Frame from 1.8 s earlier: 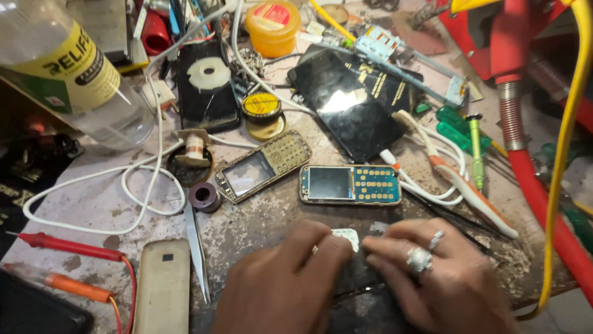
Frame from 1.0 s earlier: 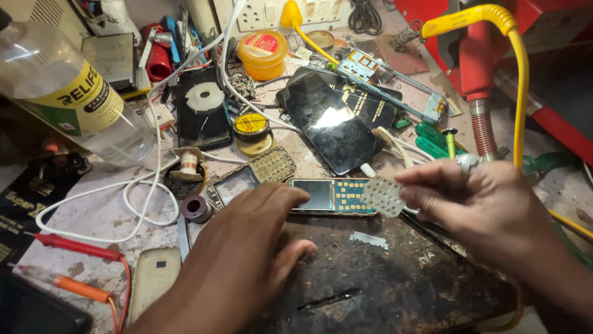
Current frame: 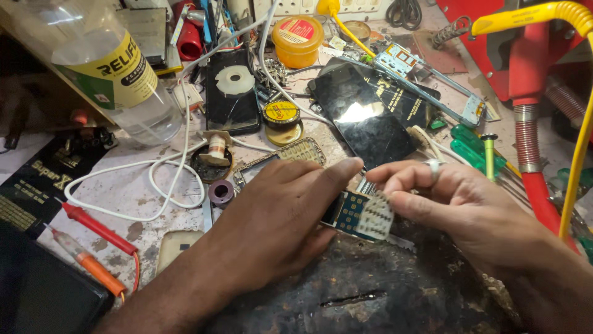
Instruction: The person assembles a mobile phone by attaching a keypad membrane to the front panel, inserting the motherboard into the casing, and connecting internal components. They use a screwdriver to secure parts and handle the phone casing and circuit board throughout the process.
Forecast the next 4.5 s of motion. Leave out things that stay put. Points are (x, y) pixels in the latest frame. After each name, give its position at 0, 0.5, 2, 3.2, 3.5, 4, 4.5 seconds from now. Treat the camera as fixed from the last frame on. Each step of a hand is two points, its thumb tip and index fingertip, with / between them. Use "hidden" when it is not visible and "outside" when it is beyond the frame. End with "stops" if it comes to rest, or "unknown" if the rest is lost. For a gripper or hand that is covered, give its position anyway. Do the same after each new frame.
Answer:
white keypad membrane: (375, 215) (400, 166) (370, 186) (368, 189) stops
phone circuit board with screen: (341, 209) (369, 143) (358, 158) stops
beige phone inner housing: (341, 211) (366, 143) (356, 155) (355, 157) stops
left hand: (330, 236)/(353, 161) (357, 199)/(312, 109) (345, 197)/(331, 140) (346, 187)/(337, 141) (347, 189)/(339, 143) stops
right hand: (398, 194)/(395, 204) (428, 159)/(417, 158) (397, 182)/(392, 180) (392, 184)/(390, 181) (391, 189)/(389, 181) stops

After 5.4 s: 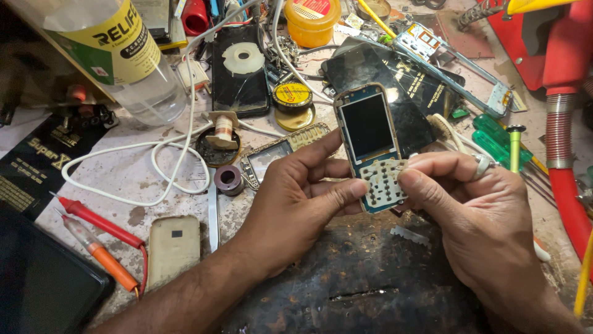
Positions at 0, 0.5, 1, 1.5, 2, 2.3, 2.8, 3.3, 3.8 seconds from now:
left hand: (358, 187)/(353, 130) (358, 188)/(352, 133) (358, 185)/(354, 133) (361, 186)/(352, 138) (361, 189)/(348, 133) (362, 190)/(348, 136) (363, 189)/(346, 140) (364, 186)/(346, 135) (364, 185)/(348, 135)
right hand: (409, 181)/(408, 176) (402, 182)/(400, 177) (401, 183)/(401, 179) (400, 185)/(402, 179) (399, 188)/(411, 182) (400, 187)/(413, 183) (400, 184)/(409, 184) (401, 180)/(407, 180) (399, 179)/(407, 181)

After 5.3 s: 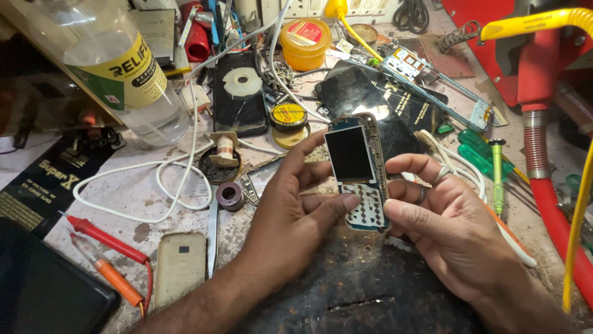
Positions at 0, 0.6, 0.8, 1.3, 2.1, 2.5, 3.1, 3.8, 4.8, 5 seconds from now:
white keypad membrane: (363, 205) (364, 198) (364, 194) (359, 187) (361, 186) (362, 186) (375, 173) stops
phone circuit board with screen: (356, 175) (356, 177) (348, 180) (347, 157) (355, 156) (356, 154) (381, 138) (373, 140) (378, 140) (379, 140)
beige phone inner housing: (372, 171) (369, 157) (378, 165) (351, 190) stops
left hand: (352, 202)/(323, 139) (352, 197)/(336, 173) (345, 193)/(329, 178) (339, 186)/(330, 145) (338, 190)/(328, 135) (336, 185)/(331, 133) (358, 202)/(354, 143) (357, 205)/(347, 144) (354, 200)/(352, 155) (355, 199)/(351, 155)
right hand: (395, 207)/(389, 169) (395, 194)/(393, 167) (398, 187)/(400, 166) (401, 188)/(390, 177) (386, 189)/(389, 166) (385, 190)/(387, 166) (398, 181)/(407, 155) (395, 182)/(404, 156) (401, 178)/(398, 172) (399, 180)/(398, 172)

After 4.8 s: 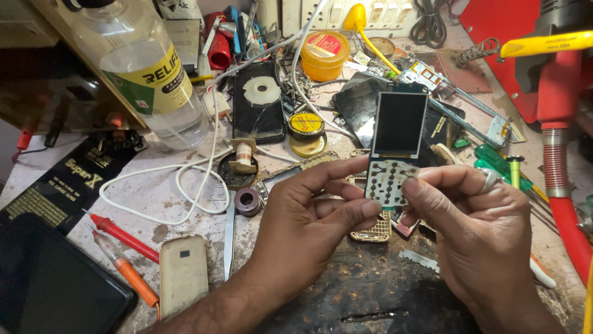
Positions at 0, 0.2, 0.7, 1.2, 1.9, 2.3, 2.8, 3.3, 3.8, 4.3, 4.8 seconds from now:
white keypad membrane: (390, 184) (390, 183) (388, 184) (387, 187) (384, 193) (385, 192) (391, 205) (381, 226) (377, 216) (370, 211) (374, 212)
phone circuit board with screen: (396, 150) (396, 150) (396, 152) (396, 154) (393, 158) (393, 158) (401, 175) (383, 191) (377, 184) (369, 180) (373, 180)
left hand: (370, 209)/(368, 164) (370, 208)/(367, 163) (369, 208)/(368, 164) (371, 208)/(369, 170) (367, 210)/(365, 177) (367, 209)/(366, 175) (377, 223)/(373, 190) (375, 213)/(372, 215) (371, 210)/(367, 207) (365, 205)/(361, 201) (370, 206)/(365, 207)
right hand: (418, 189)/(415, 183) (415, 191)/(415, 183) (415, 195)/(415, 184) (412, 197)/(415, 188) (405, 197)/(416, 185) (406, 197)/(411, 178) (416, 197)/(415, 185) (407, 215)/(405, 199) (399, 200)/(389, 197) (387, 214)/(378, 191) (398, 208)/(389, 189)

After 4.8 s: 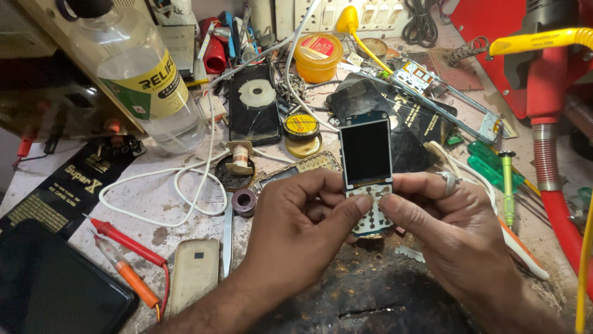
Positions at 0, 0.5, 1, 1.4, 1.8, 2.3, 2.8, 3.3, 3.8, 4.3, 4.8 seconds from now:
white keypad membrane: (370, 209) (371, 210) (375, 212) (380, 208) (379, 211) (379, 209) (373, 213) (382, 216) stops
phone circuit board with screen: (368, 177) (370, 179) (373, 179) (379, 174) (380, 175) (380, 175) (381, 182) (386, 181) (386, 185) stops
left hand: (365, 203)/(360, 204) (368, 206)/(364, 206) (366, 207)/(363, 198) (371, 215)/(363, 186) (366, 211)/(357, 193) (365, 210)/(355, 193) (367, 213)/(359, 195) (368, 221)/(361, 189) (368, 217)/(361, 202) (370, 221)/(363, 207) (370, 221)/(363, 208)
right hand: (393, 205)/(384, 186) (396, 204)/(388, 187) (400, 204)/(395, 187) (402, 199)/(393, 183) (403, 209)/(396, 187) (403, 209)/(398, 187) (392, 209)/(388, 196) (400, 209)/(394, 194) (395, 214)/(384, 191) stops

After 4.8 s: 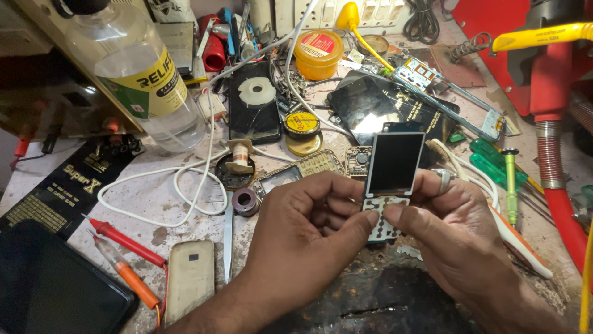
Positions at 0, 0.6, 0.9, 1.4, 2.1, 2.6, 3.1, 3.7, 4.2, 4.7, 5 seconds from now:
white keypad membrane: (384, 218) (373, 201) (374, 202) (375, 210) (362, 211) (356, 205) (367, 214) (356, 207) (352, 203) (359, 210) (359, 209)
phone circuit board with screen: (390, 186) (372, 169) (373, 170) (377, 177) (362, 180) (353, 175) (369, 183) (355, 178) (350, 173) (362, 181) (360, 180)
left hand: (372, 219)/(364, 206) (360, 203)/(351, 190) (360, 206)/(353, 193) (363, 212)/(356, 195) (370, 216)/(364, 207) (362, 206)/(359, 201) (371, 225)/(373, 204) (362, 212)/(363, 199) (358, 206)/(359, 193) (367, 215)/(367, 203) (362, 216)/(361, 206)
right hand: (397, 210)/(383, 191) (365, 225)/(366, 187) (365, 226)/(364, 189) (401, 200)/(395, 188) (384, 204)/(375, 193) (383, 211)/(372, 189) (391, 200)/(387, 195) (385, 195)/(368, 191) (378, 218)/(368, 191) (384, 204)/(377, 198) (379, 201)/(372, 193)

